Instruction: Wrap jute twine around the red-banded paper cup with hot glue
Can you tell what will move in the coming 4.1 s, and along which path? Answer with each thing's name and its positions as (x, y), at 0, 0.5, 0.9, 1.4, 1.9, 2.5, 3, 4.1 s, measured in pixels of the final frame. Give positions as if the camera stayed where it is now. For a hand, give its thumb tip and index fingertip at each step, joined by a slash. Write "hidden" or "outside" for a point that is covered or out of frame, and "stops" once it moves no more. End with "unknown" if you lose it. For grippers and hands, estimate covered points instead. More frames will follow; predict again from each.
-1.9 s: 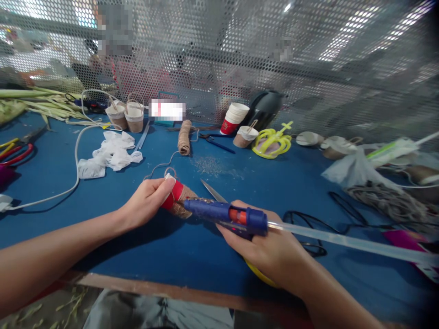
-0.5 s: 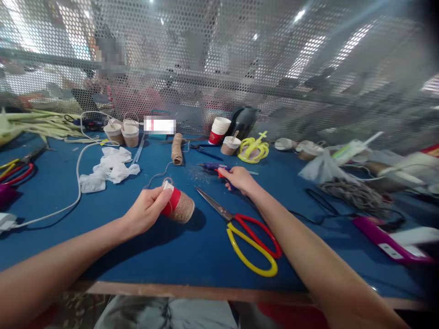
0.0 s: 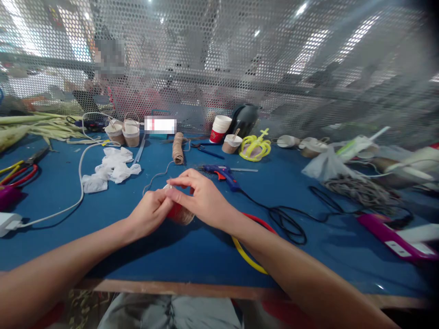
red-banded paper cup partly wrapped in twine: (179, 212) (184, 208) (187, 211) (186, 212) (188, 213) (187, 215) (187, 217) (179, 204)
jute twine strand: (159, 176) (184, 176) (186, 182) (189, 182) (188, 184) (188, 184) (188, 186) (160, 173)
left hand: (174, 195)/(167, 212) (180, 190)/(178, 205) (182, 195)/(182, 211) (182, 194)/(181, 211) (180, 204)/(176, 221) (177, 209)/(173, 226) (176, 206)/(172, 225) (182, 206)/(179, 204)
right hand: (166, 192)/(165, 186) (190, 181)/(191, 185) (188, 182)/(192, 190) (193, 184)/(199, 193) (187, 190)/(193, 198) (186, 193)/(192, 199) (185, 191)/(194, 201) (193, 194)/(191, 199)

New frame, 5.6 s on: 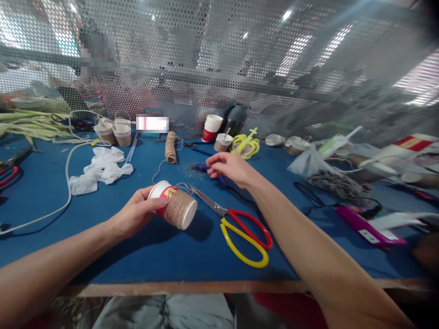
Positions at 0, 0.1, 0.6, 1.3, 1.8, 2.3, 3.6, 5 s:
red-banded paper cup partly wrapped in twine: (174, 205) (176, 207) (188, 245) (172, 199) stops
blue hot glue gun: (215, 173) (215, 173) (213, 171) (212, 169) (221, 155) (224, 185) (218, 197) (222, 193)
jute twine strand: (158, 173) (158, 173) (154, 184) (140, 179) stops
left hand: (170, 198)/(177, 192) (172, 201)/(178, 195) (188, 246)/(192, 247) (172, 199)/(175, 196) (173, 198)/(176, 195) (174, 198)/(177, 194) (175, 204)/(174, 195) (174, 207)/(173, 201)
right hand: (210, 167)/(203, 162) (201, 179)/(196, 178) (137, 149)/(126, 152) (211, 169)/(215, 171) (221, 171)/(220, 163) (212, 200)/(220, 206) (212, 204)/(207, 209) (218, 200)/(211, 203)

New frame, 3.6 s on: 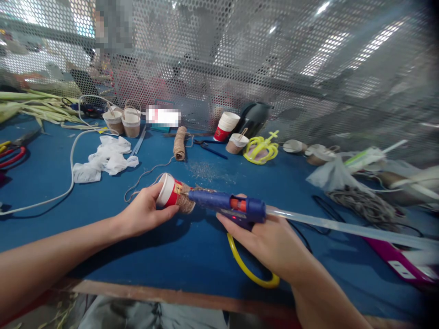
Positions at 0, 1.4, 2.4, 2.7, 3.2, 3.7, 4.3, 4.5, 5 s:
red-banded paper cup partly wrapped in twine: (176, 194) (178, 196) (180, 201) (181, 201) (179, 198) (179, 198) (181, 202) stops
blue hot glue gun: (233, 207) (238, 202) (246, 205) (245, 201) (243, 210) (243, 210) (245, 202) stops
left hand: (180, 206)/(180, 195) (179, 209)/(178, 202) (178, 214)/(178, 202) (177, 215)/(177, 204) (179, 213)/(180, 198) (180, 213)/(180, 196) (178, 216)/(177, 204) stops
right hand: (223, 212)/(215, 216) (231, 208)/(220, 209) (231, 213)/(226, 219) (233, 209)/(226, 218) (236, 216)/(221, 219) (235, 215)/(222, 219) unknown

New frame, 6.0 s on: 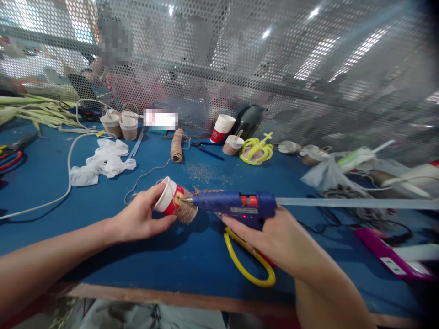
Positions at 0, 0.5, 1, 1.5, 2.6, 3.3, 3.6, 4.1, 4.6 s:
red-banded paper cup partly wrapped in twine: (176, 202) (177, 201) (173, 195) (175, 200) (181, 212) (182, 214) (182, 214) (175, 196) (174, 193)
blue hot glue gun: (240, 205) (241, 194) (232, 166) (227, 179) stops
jute twine strand: (141, 176) (141, 176) (141, 176) (141, 176) (185, 174) (185, 177) (185, 177) (152, 170) (152, 170)
left hand: (175, 217)/(177, 202) (175, 215)/(176, 201) (173, 207)/(173, 192) (173, 214)/(173, 200) (179, 226)/(178, 211) (179, 230)/(178, 215) (178, 231)/(176, 216) (175, 213)/(174, 194) (176, 206)/(177, 194)
right hand: (222, 217)/(226, 224) (223, 212)/(236, 226) (227, 166)/(234, 180) (203, 171)/(209, 178) (188, 187)/(193, 193) (186, 189)/(193, 198) (186, 188)/(193, 197) (190, 190)/(183, 195) (178, 211)/(184, 183)

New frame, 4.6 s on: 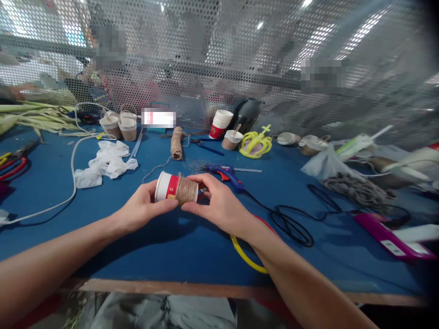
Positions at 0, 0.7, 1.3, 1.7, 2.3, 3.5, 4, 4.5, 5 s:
red-banded paper cup partly wrapped in twine: (177, 189) (174, 192) (182, 204) (188, 219) (190, 229) (179, 195) (177, 197) (173, 191) (172, 190)
blue hot glue gun: (226, 174) (226, 174) (226, 174) (226, 174) (226, 174) (226, 171) (233, 168) (225, 194) (223, 196)
jute twine strand: (156, 168) (156, 168) (156, 168) (156, 168) (166, 197) (158, 169) stops
left hand: (179, 201)/(180, 191) (176, 196)/(180, 190) (180, 215)/(176, 218) (182, 230)/(178, 239) (185, 241)/(180, 245) (177, 205)/(180, 204) (172, 183)/(173, 204) (168, 180)/(170, 199) (168, 180)/(167, 200)
right hand: (181, 207)/(186, 179) (179, 212)/(183, 182) (191, 191)/(177, 186) (188, 177)/(176, 182) (183, 184)/(179, 187) (229, 180)/(228, 177) (218, 183)/(214, 184) (212, 206)/(221, 222) (211, 205)/(219, 219)

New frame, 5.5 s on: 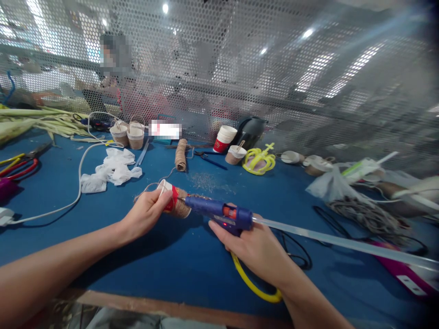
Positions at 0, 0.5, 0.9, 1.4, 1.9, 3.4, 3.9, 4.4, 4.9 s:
blue hot glue gun: (224, 213) (222, 215) (223, 216) (227, 213) (231, 211) (225, 222) (226, 223) (234, 213) (234, 212)
left hand: (171, 190)/(170, 209) (171, 192)/(173, 208) (171, 190)/(172, 210) (172, 194)/(173, 209) (172, 197)/(171, 213) (172, 194)/(173, 210) (172, 195)/(174, 210) (173, 199)/(172, 214) (173, 198)/(173, 212)
right hand: (215, 218)/(208, 224) (213, 223)/(206, 225) (214, 222)/(209, 226) (218, 221)/(212, 226) (221, 225)/(214, 227) (218, 225)/(212, 232) (219, 226)/(211, 232) (223, 222)/(219, 229) (223, 222)/(220, 232)

